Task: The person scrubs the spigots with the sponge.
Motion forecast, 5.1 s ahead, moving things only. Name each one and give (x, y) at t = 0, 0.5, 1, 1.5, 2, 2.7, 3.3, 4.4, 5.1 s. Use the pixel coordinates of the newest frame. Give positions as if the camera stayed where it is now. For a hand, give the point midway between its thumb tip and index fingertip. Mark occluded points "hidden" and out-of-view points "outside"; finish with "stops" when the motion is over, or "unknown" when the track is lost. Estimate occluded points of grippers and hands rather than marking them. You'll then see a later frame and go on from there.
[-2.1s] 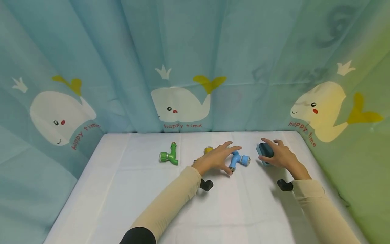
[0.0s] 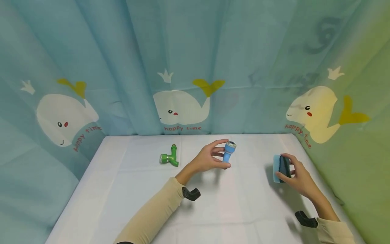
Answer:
blue spigot: (229, 152) (204, 155) (206, 157) (206, 159) (206, 166) (204, 171) (200, 177) (199, 181) (198, 176)
blue sponge with dark handle: (281, 168) (271, 168) (226, 162) (217, 167) (218, 170) (217, 170) (211, 173) (213, 174) (216, 165)
left hand: (230, 153) (200, 151) (202, 155) (205, 159) (199, 156) (199, 164) (199, 173) (194, 177) (191, 177)
right hand: (280, 164) (271, 164) (228, 159) (214, 163) (214, 170) (214, 169) (210, 172) (210, 172) (210, 167)

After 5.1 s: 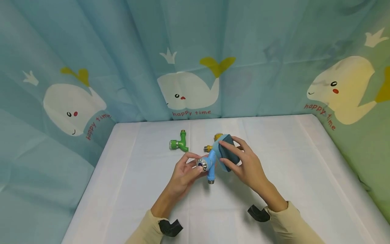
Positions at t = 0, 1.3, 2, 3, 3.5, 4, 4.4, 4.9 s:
blue spigot: (208, 163) (205, 167) (208, 164) (203, 156) (200, 150) (202, 155) (203, 158) (203, 161)
blue sponge with dark handle: (227, 152) (220, 159) (222, 150) (221, 163) (216, 167) (220, 165) (224, 157) (217, 151)
left hand: (201, 164) (202, 162) (200, 159) (197, 154) (195, 152) (196, 155) (195, 157) (194, 157)
right hand: (220, 154) (215, 160) (218, 155) (214, 161) (211, 166) (212, 168) (216, 159) (213, 150)

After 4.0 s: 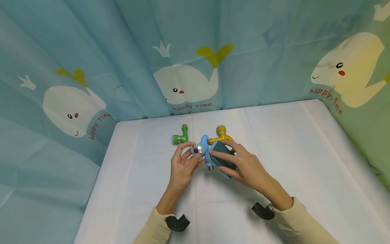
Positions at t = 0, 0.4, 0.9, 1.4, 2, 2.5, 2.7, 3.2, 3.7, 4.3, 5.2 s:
blue sponge with dark handle: (223, 158) (226, 150) (219, 144) (220, 148) (222, 152) (222, 155) (221, 157) (221, 157) (226, 150) (225, 151) (223, 157)
left hand: (197, 149) (196, 151) (195, 152) (197, 150) (201, 151) (200, 149) (201, 149) (205, 152) (206, 155) (207, 157) (207, 161)
right hand: (215, 161) (218, 152) (215, 143) (214, 149) (216, 151) (220, 154) (218, 156) (218, 156) (219, 152) (219, 155) (218, 156)

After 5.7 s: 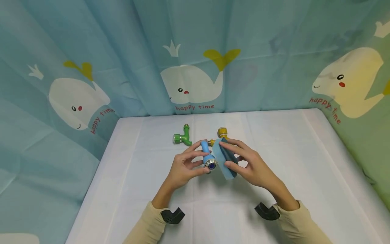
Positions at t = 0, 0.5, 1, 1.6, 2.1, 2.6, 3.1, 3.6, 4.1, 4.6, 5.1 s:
blue spigot: (208, 157) (206, 153) (205, 153) (207, 152) (206, 152) (204, 151) (208, 151) (204, 147) (207, 150) stops
blue sponge with dark handle: (225, 159) (224, 155) (229, 152) (229, 151) (228, 154) (228, 150) (226, 151) stops
left hand: (208, 163) (208, 155) (200, 148) (202, 148) (201, 148) (201, 149) (204, 152) (198, 145) (204, 150) (209, 153) (206, 150)
right hand: (222, 156) (220, 157) (227, 151) (228, 148) (228, 150) (224, 148) (218, 149) (228, 144) (222, 145) (217, 148) (216, 150)

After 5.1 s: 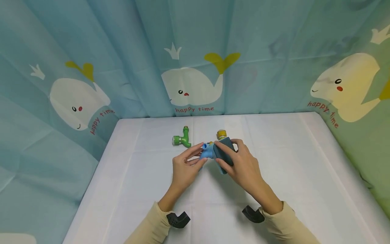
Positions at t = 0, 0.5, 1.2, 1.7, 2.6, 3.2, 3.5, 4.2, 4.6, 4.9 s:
blue spigot: (207, 152) (205, 152) (204, 152) (209, 159) (205, 155) (204, 155) (208, 160) (211, 164) (203, 155) (199, 151)
blue sponge with dark handle: (224, 153) (224, 152) (227, 151) (226, 155) (221, 161) (225, 156) (225, 160) (229, 162) (229, 156) (225, 155)
left hand: (205, 152) (204, 151) (202, 149) (202, 156) (204, 156) (202, 156) (204, 161) (207, 166) (200, 157) (195, 149)
right hand: (215, 152) (214, 154) (221, 150) (220, 154) (215, 159) (217, 154) (216, 156) (221, 159) (222, 152) (223, 150)

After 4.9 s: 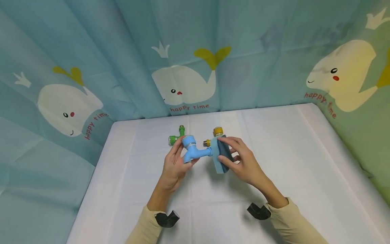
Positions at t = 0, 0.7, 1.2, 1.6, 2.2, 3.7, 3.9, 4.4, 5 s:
blue spigot: (194, 151) (193, 151) (202, 159) (203, 165) (204, 166) (203, 152) (204, 146) stops
blue sponge with dark handle: (221, 154) (222, 155) (226, 155) (230, 161) (230, 162) (216, 148) (217, 153) (217, 150) (218, 158)
left hand: (190, 149) (188, 148) (197, 161) (202, 172) (201, 174) (204, 156) (203, 154) (206, 153) (202, 152)
right hand: (219, 149) (223, 148) (227, 148) (228, 154) (228, 155) (211, 155) (212, 156) (214, 154) (214, 159)

